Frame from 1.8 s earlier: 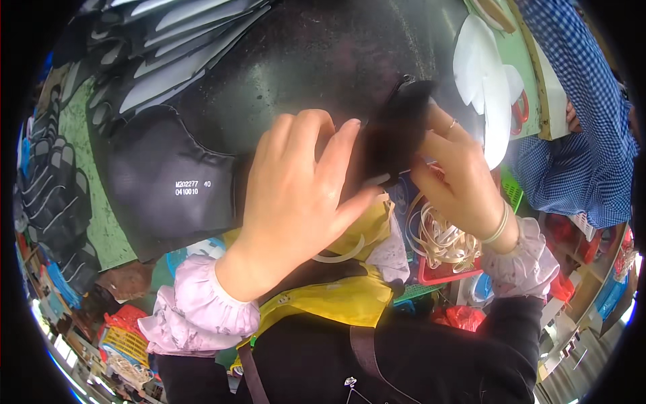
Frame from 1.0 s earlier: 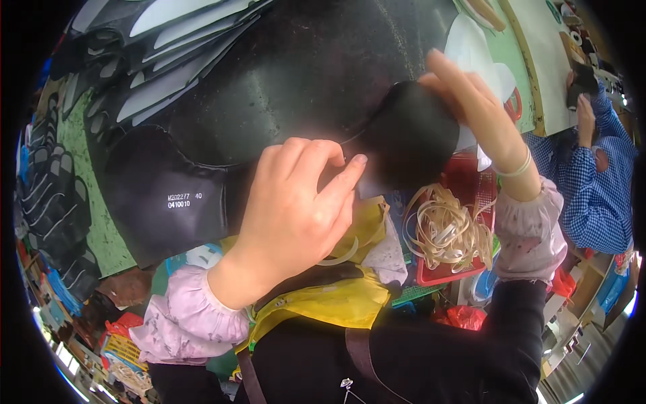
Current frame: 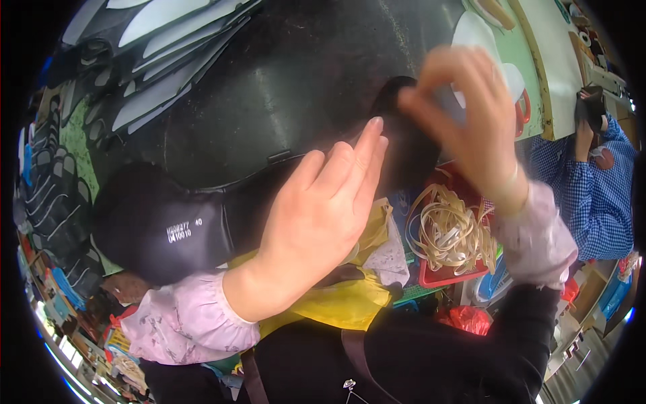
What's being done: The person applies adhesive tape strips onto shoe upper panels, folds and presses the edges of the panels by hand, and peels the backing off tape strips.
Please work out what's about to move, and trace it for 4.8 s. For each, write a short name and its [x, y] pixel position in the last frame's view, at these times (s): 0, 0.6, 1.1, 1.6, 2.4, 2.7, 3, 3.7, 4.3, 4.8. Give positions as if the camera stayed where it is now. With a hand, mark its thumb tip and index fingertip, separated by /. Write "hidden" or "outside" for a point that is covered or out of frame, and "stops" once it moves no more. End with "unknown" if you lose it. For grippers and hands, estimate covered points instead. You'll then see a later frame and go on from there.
black shoe upper panel: [288, 197] [275, 196] [269, 198] [252, 200] [278, 171] outside [522, 15] stops
black shoe upper panel: hidden hidden hidden hidden outside outside hidden [284, 135] [304, 173] [244, 161]
left hand: [339, 198]/[368, 151] [248, 236]/[261, 198] [256, 218]/[259, 196] [253, 204]/[250, 196] [199, 221]/[204, 203] [210, 3]/outside outside [262, 157]/[259, 71] [258, 201]/[274, 165] [205, 158]/[157, 90]
right hand: [408, 113]/[418, 85] [350, 224]/[315, 193] [330, 224]/[313, 214] [287, 210]/[278, 198] [420, 153]/[392, 131] [553, 46]/[554, 28] [521, 57]/[518, 35] [341, 123]/[301, 80] [365, 228]/[330, 184] [295, 184]/[274, 165]

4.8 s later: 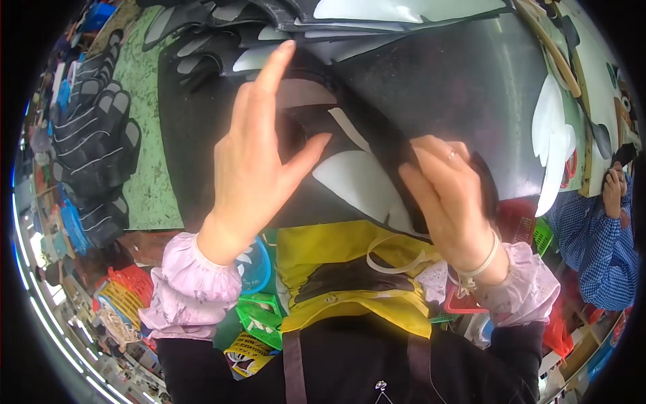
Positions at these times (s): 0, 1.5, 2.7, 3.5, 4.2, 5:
black shoe upper panel: [368, 151] [383, 189] [409, 179] [414, 194] [414, 196] [418, 191]
left hand: [309, 137]/[293, 49] [307, 146]/[294, 141] [431, 219]/[434, 148] [440, 203]/[447, 185] [434, 215]/[456, 191] [391, 228]/[430, 207]
right hand: [404, 186]/[390, 163] [367, 220]/[358, 197] [486, 206]/[473, 181] [486, 210]/[475, 179] [500, 141]/[506, 141] [467, 225]/[475, 169]

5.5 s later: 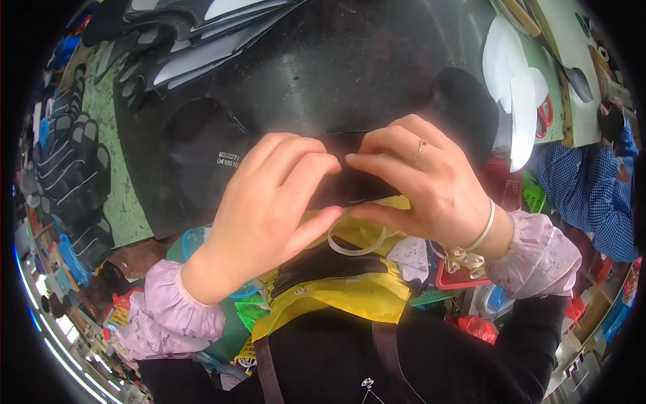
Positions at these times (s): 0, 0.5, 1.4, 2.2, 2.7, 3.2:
black shoe upper panel: [338, 170] [335, 164] [337, 171] [326, 176] [542, 10] [549, 36]
black shoe upper panel: [227, 6] [227, 6] [227, 6] [227, 6] [227, 6] outside
left hand: [323, 207]/[330, 169] [333, 200]/[331, 159] [293, 222]/[317, 186] [204, 179]/[222, 162] outside outside
right hand: [367, 210]/[362, 164] [370, 163]/[364, 151] [384, 207]/[357, 187] [421, 188]/[397, 167] [561, 60]/[558, 44] [447, 109]/[430, 94]

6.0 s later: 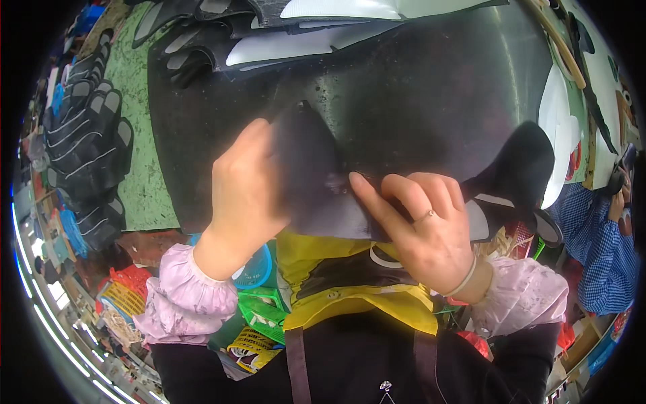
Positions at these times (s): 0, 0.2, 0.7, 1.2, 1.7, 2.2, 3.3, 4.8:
black shoe upper panel: [389, 202] [393, 197] [387, 198] [387, 210] [404, 205] [377, 187] [367, 191] [392, 183]
left hand: [307, 171]/[296, 158] [299, 121]/[287, 127] [310, 146]/[293, 140] [304, 184]/[338, 138] [379, 195]/[429, 169] [405, 177]/[406, 146] [404, 202]/[428, 175] [403, 195]/[436, 152]
right hand: [391, 226]/[366, 181] [383, 233]/[354, 186] [371, 226]/[353, 194] [350, 217]/[348, 201] [414, 266]/[402, 241] [457, 218]/[446, 180] [489, 125]/[504, 122] [461, 180]/[463, 163]

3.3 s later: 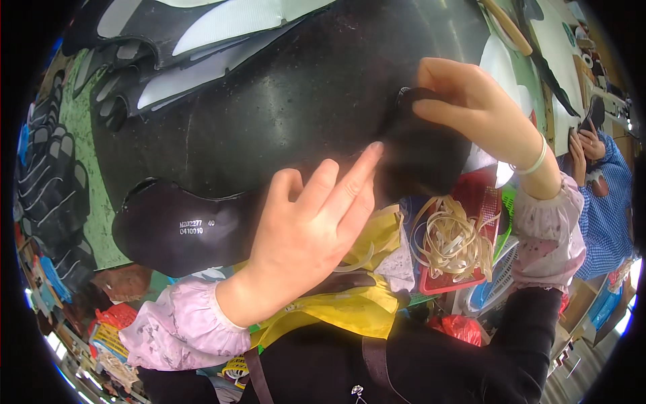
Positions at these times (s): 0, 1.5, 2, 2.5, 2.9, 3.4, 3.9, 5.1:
black shoe upper panel: [293, 202] [310, 191] [308, 206] [307, 203] [299, 203] [302, 207] [295, 209] [333, 194]
left hand: [334, 206]/[356, 174] [332, 199]/[351, 151] [324, 230]/[348, 197] [269, 237]/[296, 206] [288, 220]/[292, 171] [274, 246]/[294, 222] [252, 241]/[262, 215] [309, 217]/[351, 192]
right hand: [415, 111]/[434, 104] [389, 174]/[388, 156] [372, 148]/[356, 163] [357, 192]/[347, 180] [327, 196]/[312, 174] [351, 231]/[332, 207] [334, 242]/[311, 210] [413, 208]/[398, 177]

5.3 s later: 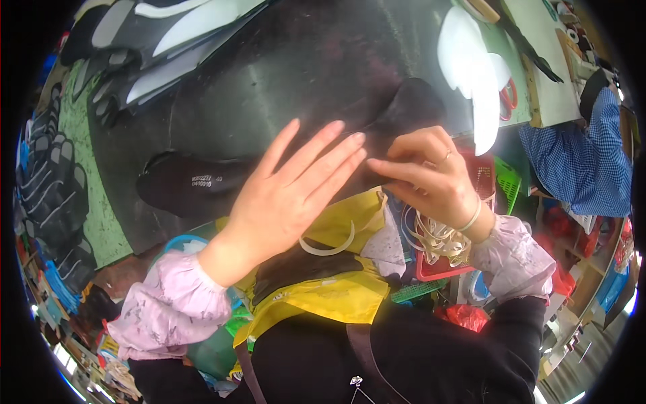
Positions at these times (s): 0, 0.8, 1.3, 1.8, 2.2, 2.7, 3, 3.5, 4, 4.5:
black shoe upper panel: [313, 167] [503, 9] [517, 15] stops
black shoe upper panel: [192, 18] [192, 18] hidden [278, 125] [284, 146] [293, 160] [247, 139] [239, 165] [261, 164] [259, 164]
left hand: [314, 192]/[355, 158] [193, 16]/outside outside [242, 138]/[240, 51] [258, 146]/[278, 82] [258, 198]/[276, 161] [203, 146]/[172, 76] [187, 149]/[164, 121] [187, 126]/[181, 118] [174, 167]/[170, 156]
right hand: [398, 184]/[377, 161] [574, 66]/[576, 45] [522, 38]/[518, 12] [329, 115]/[310, 33] [332, 148]/[317, 113] [351, 205]/[320, 164] [276, 164]/[256, 128] [288, 190]/[234, 157] [275, 187]/[228, 154] [248, 199]/[226, 173]

